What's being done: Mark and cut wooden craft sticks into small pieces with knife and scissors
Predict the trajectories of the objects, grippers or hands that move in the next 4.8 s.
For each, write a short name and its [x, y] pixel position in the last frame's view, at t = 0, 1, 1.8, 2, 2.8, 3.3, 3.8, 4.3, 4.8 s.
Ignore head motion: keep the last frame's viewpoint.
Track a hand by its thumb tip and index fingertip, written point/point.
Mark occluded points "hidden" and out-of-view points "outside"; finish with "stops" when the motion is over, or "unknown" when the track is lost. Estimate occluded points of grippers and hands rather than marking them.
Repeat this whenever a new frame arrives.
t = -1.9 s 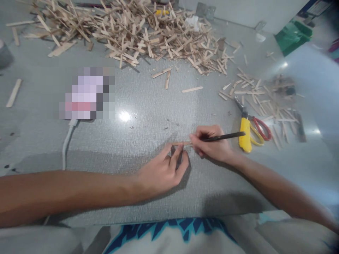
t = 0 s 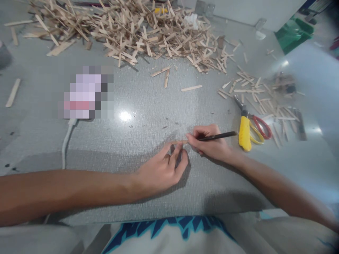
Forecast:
left hand: [180, 163]/[184, 151] [181, 163]/[184, 152] [181, 163]/[184, 152] [182, 163]/[184, 152] [182, 162]/[184, 151] [181, 162]/[185, 151] [181, 162]/[184, 151] [179, 160]/[183, 150] [155, 143]/[161, 144]
right hand: [184, 136]/[200, 146] [187, 136]/[201, 147] [187, 135]/[200, 145] [187, 135]/[201, 145] [184, 134]/[197, 143] [185, 134]/[199, 143] [186, 134]/[199, 144] [184, 134]/[196, 141] [183, 137]/[192, 143]

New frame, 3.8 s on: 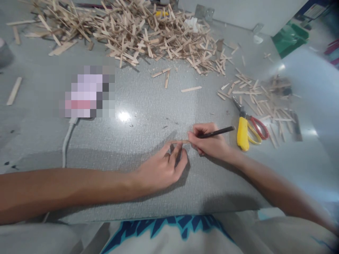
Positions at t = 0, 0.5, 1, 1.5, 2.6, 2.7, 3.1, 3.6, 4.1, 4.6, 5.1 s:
black pencil: [211, 134] [215, 134] [210, 142] [209, 133] [246, 105] [249, 103] [205, 157] [220, 133] [209, 144] [209, 148] [210, 148]
wooden craft stick: hidden hidden hidden hidden hidden hidden [184, 147] [184, 146] [178, 148] [175, 150] [175, 150]
left hand: [181, 162]/[184, 151] [179, 159]/[183, 149] [155, 142]/[161, 143] outside [172, 131]/[174, 126] [171, 135]/[173, 132] [182, 150]/[181, 147] [173, 148]/[169, 146] [179, 166]/[180, 155] [176, 168]/[181, 158] [172, 167]/[178, 160]
right hand: [185, 134]/[198, 143] [184, 134]/[196, 141] [183, 136]/[192, 143] [185, 129]/[192, 138] [244, 104]/[249, 101] [252, 102]/[250, 103] [188, 150]/[194, 155] [199, 123]/[209, 132] [179, 150]/[188, 151] [181, 145]/[197, 153] [182, 144]/[196, 153]

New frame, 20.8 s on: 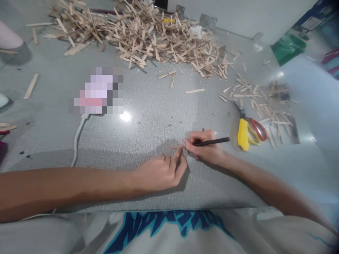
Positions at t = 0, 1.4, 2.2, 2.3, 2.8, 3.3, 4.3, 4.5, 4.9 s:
black pencil: [208, 143] [178, 89] stops
wooden craft stick: [180, 147] [182, 144] [185, 150] [186, 152] [195, 145] [196, 139] [199, 143] stops
yellow utility knife: [243, 133] [243, 133] [294, 128] [289, 130] [283, 130] [239, 151] [234, 153] [239, 151] [235, 148]
left hand: [175, 162]/[181, 156] [154, 149]/[177, 146] [160, 160]/[178, 153] [164, 166]/[184, 159] [185, 160]/[185, 159] [186, 155]/[196, 155] [186, 154]/[199, 145] stops

